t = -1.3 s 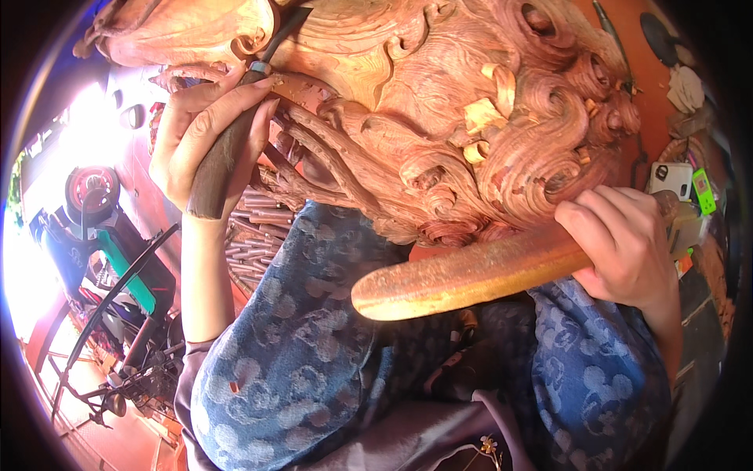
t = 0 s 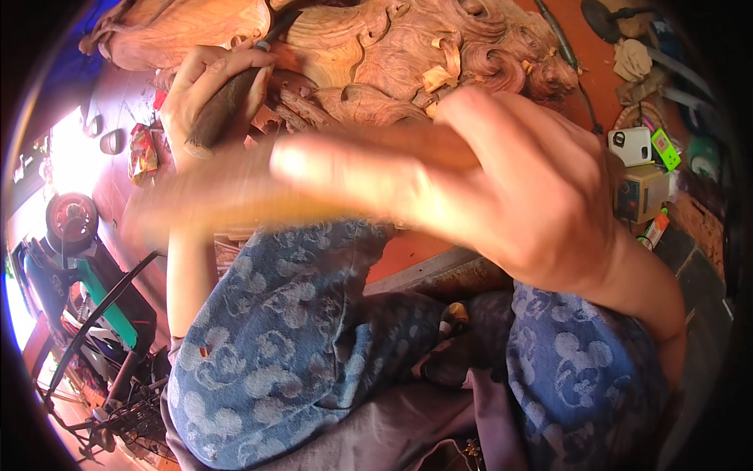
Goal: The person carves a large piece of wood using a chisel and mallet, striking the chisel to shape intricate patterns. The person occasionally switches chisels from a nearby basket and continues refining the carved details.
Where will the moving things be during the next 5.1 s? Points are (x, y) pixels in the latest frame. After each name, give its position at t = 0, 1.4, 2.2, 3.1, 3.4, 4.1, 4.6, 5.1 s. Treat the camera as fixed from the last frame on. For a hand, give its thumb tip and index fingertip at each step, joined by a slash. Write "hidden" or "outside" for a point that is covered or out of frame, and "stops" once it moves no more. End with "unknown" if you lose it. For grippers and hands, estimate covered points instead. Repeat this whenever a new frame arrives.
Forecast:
long wooden mallet: (371, 177) (387, 218) (385, 203) (432, 203) (431, 205) (421, 220) (369, 190) (383, 180)
wide chisel with dark wooden handle: (233, 94) (230, 98) (232, 93) (232, 92) (231, 89) (239, 91) (242, 87) (249, 87)
left hand: (267, 69)/(268, 52) (255, 78)/(258, 54) (259, 70)/(263, 48) (260, 97)/(236, 80) (256, 89)/(246, 69) (259, 79)/(267, 58) (259, 70)/(266, 50) (267, 74)/(276, 51)
right hand: (420, 172)/(330, 158) (411, 219)/(349, 208) (418, 167)/(350, 155) (458, 203)/(401, 188) (461, 200)/(398, 191) (445, 217)/(378, 216) (429, 173)/(342, 169) (457, 163)/(372, 150)

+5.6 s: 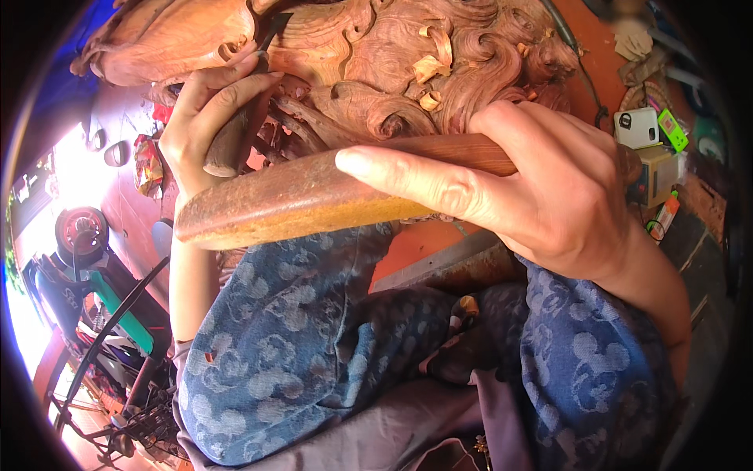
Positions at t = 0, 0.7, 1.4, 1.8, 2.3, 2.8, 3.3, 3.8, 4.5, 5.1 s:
long wooden mallet: (400, 177) (405, 203) (373, 215) (425, 156) (503, 206) (549, 193) (550, 179) (600, 182) (601, 23) (617, 40)
wide chisel with dark wooden handle: (245, 112) (229, 107) (229, 102) (250, 80) (288, 158) (120, 215) (240, 230) (252, 230) (311, 281) (285, 179)
left hand: (261, 97)/(270, 71) (252, 81)/(260, 65) (265, 76)/(272, 51) (285, 62)/(281, 36) (319, 233)/(290, 171) (133, 209)/(124, 212) (280, 256)/(276, 200) (294, 250)/(292, 197) (344, 308)/(330, 266) (366, 175)/(347, 136)
right hand: (451, 175)/(380, 159) (412, 226)/(354, 204) (397, 159)/(318, 175) (468, 138)/(369, 135) (533, 188)/(485, 181) (573, 183)/(569, 132) (569, 172)/(560, 125) (584, 168)/(580, 116) (569, 36)/(569, 12) (570, 49)/(575, 26)

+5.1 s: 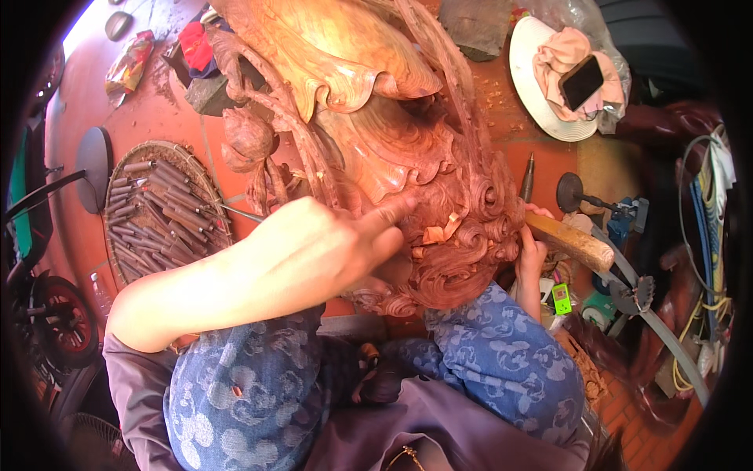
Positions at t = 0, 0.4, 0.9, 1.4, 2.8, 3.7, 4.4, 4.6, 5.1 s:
long wooden mallet: (559, 234) (556, 228) (546, 211) (497, 186) hidden (484, 184) (481, 188) (482, 186) (491, 175)
wide chisel with dark wooden handle: (294, 233) (294, 276) hidden hidden hidden hidden hidden hidden hidden
left hand: (358, 270)/(363, 238) (319, 287)/(274, 254) (113, 191)/(125, 196) (130, 231)/(141, 232) (151, 213)/(153, 226) (133, 257)/(128, 248) (136, 273)/(130, 258) (140, 276)/(133, 258) (143, 274)/(133, 259)
right hand: (519, 222)/(536, 210) (520, 218)/(536, 206) (516, 209)/(521, 207) (485, 220)/(492, 213) (508, 205)/(507, 197) (475, 215)/(484, 207) (476, 220)/(488, 212) (476, 220)/(488, 211) (485, 216)/(493, 205)

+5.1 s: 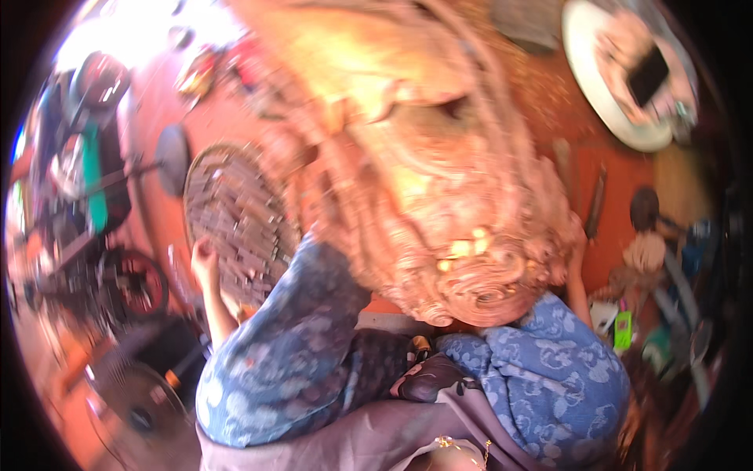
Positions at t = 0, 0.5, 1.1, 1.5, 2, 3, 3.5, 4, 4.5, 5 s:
long wooden mallet: (566, 183) hidden hidden hidden hidden hidden hidden hidden (692, 116) (655, 150)
narrow chisel with dark wooden handle: hidden hidden hidden hidden hidden hidden hidden (249, 245) hidden (519, 56)
left hand: (217, 248)/(209, 234) (269, 309)/(256, 302) (270, 310)/(259, 308) (272, 314)/(260, 310) (270, 318)/(259, 314) (283, 278)/(270, 269) (286, 240)/(274, 240) (259, 239)/(261, 240) unknown

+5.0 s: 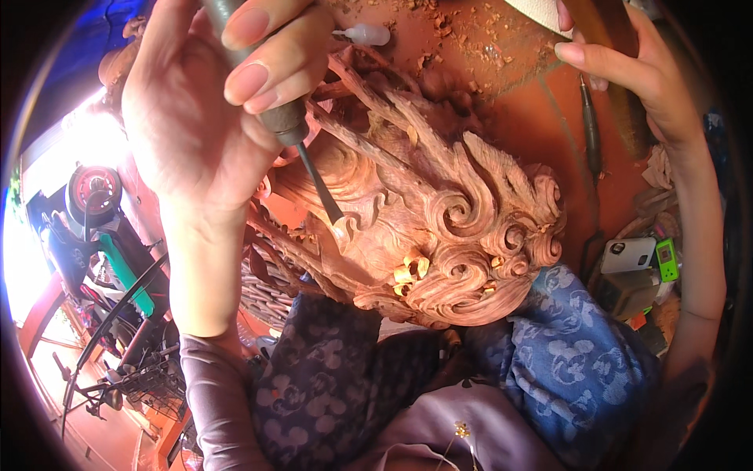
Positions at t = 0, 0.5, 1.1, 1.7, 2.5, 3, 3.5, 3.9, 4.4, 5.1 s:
long wooden mallet: (612, 41) (617, 90) (626, 124) (620, 131) (639, 114) (633, 54) (633, 33) (563, 9) (642, 18) (589, 41)
narrow chisel with dark wooden handle: (273, 100) (344, 100) (374, 126) (374, 133) (339, 118) (341, 96) (337, 91) (324, 112) (155, 165) (208, 201)
left hand: outside outside/(306, 11) outside/(337, 48) outside/(357, 46) outside/(306, 73) outside/(305, 84) outside/(314, 91) outside/(306, 94) unknown
right hand: (558, 60)/(563, 21) (570, 84)/(574, 52) (559, 96)/(566, 64) (564, 105)/(571, 75) (602, 112)/(608, 63) (630, 110)/(628, 38) (633, 92)/outside unknown

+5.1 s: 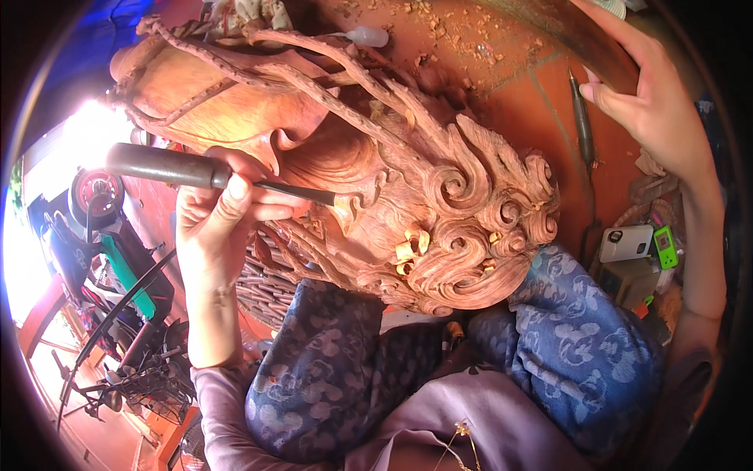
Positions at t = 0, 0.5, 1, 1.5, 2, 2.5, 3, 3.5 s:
long wooden mallet: (571, 29) (579, 45) (583, 62) (594, 75) (593, 77) (602, 77) hidden hidden
narrow chisel with dark wooden handle: (218, 175) (254, 148) (271, 154) (273, 152) (274, 137) (277, 135) (281, 130) (290, 132)
left hand: (239, 180)/(249, 170) (314, 161)/(307, 150) (334, 173)/(326, 152) (337, 172)/(330, 150) (326, 161)/(321, 140) (333, 168)/(328, 146) (340, 163)/(329, 145) (346, 165)/(336, 156)
right hand: (610, 88)/(578, 12) (618, 101)/(590, 24) (616, 104)/(589, 26) (616, 104)/(588, 24) (615, 102)/(586, 21) (616, 90)/outside unknown

